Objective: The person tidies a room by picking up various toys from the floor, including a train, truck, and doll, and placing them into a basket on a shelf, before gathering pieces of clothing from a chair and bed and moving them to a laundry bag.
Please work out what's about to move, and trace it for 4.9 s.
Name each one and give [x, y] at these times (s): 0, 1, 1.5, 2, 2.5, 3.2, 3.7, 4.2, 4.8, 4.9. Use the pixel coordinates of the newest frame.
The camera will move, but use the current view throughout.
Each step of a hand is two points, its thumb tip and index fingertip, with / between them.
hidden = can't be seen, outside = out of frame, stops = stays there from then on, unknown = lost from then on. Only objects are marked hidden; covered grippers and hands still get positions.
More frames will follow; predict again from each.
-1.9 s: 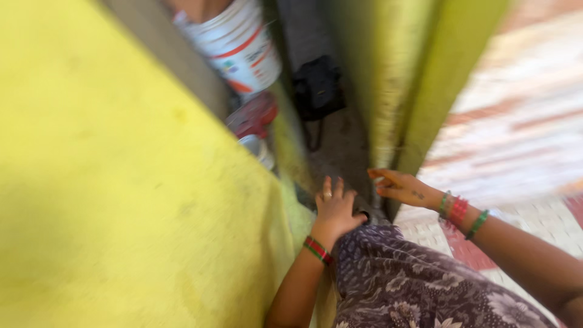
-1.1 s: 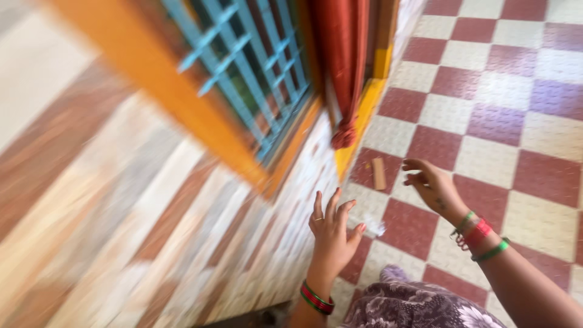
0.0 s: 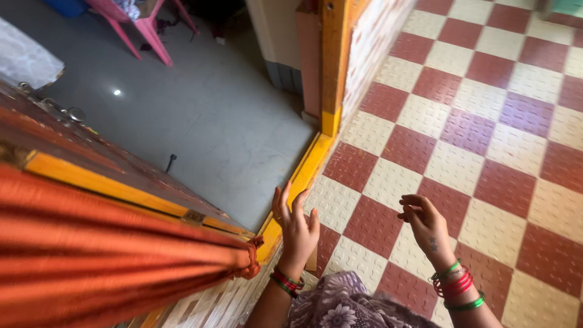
left hand: [313, 211]/[306, 193] [269, 103]/[246, 90] [221, 91]/[198, 82] [131, 43]/[99, 31] outside outside outside outside outside outside
right hand: [407, 209]/[405, 199] [322, 55]/[315, 53] [262, 42]/[257, 42] [200, 8]/[194, 4] outside outside outside outside outside outside

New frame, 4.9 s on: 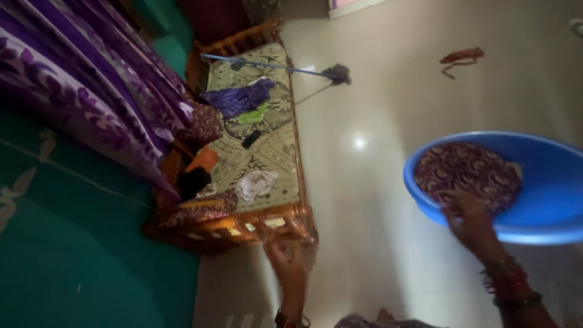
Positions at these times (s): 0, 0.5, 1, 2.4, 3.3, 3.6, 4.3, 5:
left hand: [296, 242]/[274, 229] [307, 132]/[304, 129] [375, 18]/[373, 10] outside outside outside outside outside
right hand: [441, 208]/[441, 193] [415, 103]/[415, 93] [466, 25]/[477, 12] outside outside outside outside outside

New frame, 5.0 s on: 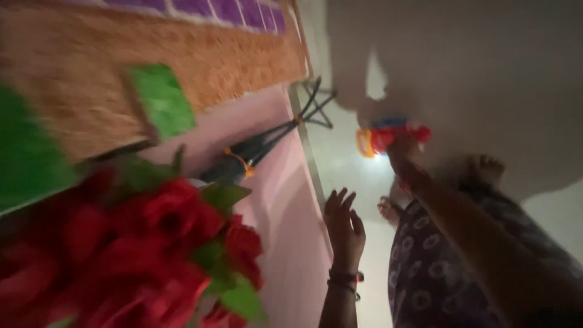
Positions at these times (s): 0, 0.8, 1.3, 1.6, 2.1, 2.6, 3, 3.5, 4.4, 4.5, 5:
red, yellow and blue toy train: [390, 138] outside hidden hidden hidden outside outside stops
right hand: [388, 142]/[394, 141] outside unknown

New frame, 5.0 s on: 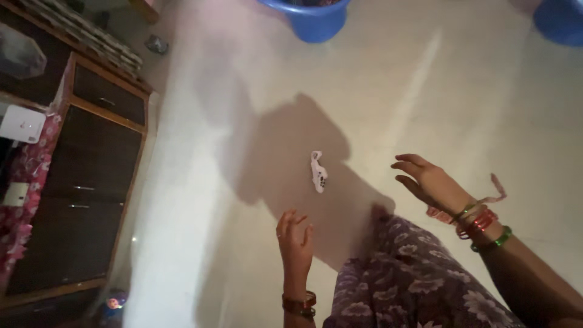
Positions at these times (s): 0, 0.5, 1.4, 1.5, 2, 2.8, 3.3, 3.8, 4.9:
white plastic toy gun: [318, 172] [318, 172] [340, 138] [342, 120] [324, 132] [390, 166] outside outside outside
left hand: [310, 226]/[300, 213] [274, 156]/[264, 143] [293, 120]/[280, 107] [295, 116]/[284, 103] [308, 124]/[292, 109] [375, 156]/[392, 134] outside outside outside
right hand: [399, 180]/[395, 168] [344, 119]/[344, 105] [327, 138]/[342, 123] [333, 123]/[347, 107] [322, 134]/[328, 108] [362, 201]/[402, 169] outside outside outside

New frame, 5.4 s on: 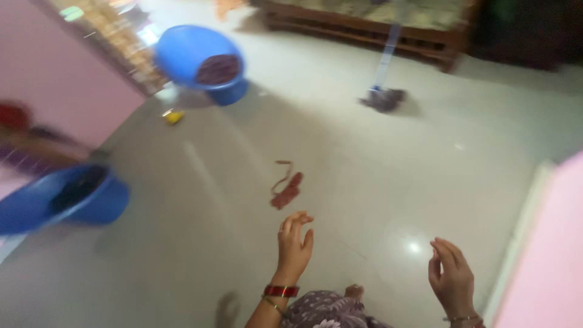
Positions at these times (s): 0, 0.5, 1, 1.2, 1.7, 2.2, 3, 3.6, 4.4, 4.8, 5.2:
yellow toy duck with orange wings: [172, 116] [172, 116] [172, 116] [172, 116] [172, 116] [172, 116] [172, 116] [172, 116] [168, 115] [144, 80] [121, 31]
left hand: [311, 230]/[310, 219] [209, 219]/[204, 211] [163, 194]/[160, 190] [148, 176]/[145, 172] [137, 130]/[136, 128] [121, 55]/[117, 50] [105, 42]/[101, 41] [97, 69]/[90, 68] [131, 96]/[119, 99] [125, 69]/[119, 69] [110, 23]/[103, 19]
right hand: [435, 253]/[433, 242] [304, 185]/[300, 174] [246, 124]/[243, 116] [231, 102]/[229, 95] [154, 69]/[146, 63] [174, 34]/[171, 28] [134, 13]/[129, 10] [138, 70]/[140, 67] [164, 115]/[167, 109] [137, 77]/[142, 74] [128, 39]/[133, 30]

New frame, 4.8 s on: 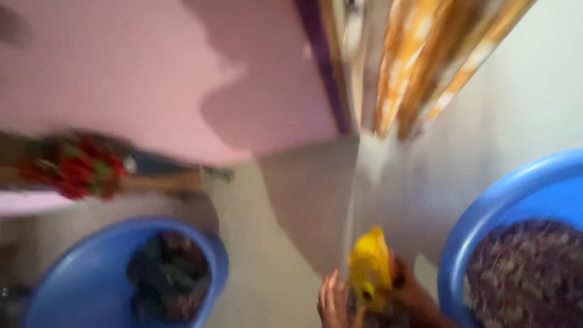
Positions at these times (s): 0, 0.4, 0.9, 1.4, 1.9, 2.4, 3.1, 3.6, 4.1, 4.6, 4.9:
yellow toy duck with orange wings: [373, 270] outside outside hidden hidden hidden hidden hidden hidden hidden hidden
left hand: [360, 303]/[345, 277] outside outside unknown
right hand: [367, 273]/[380, 241] outside/[506, 298] outside unknown

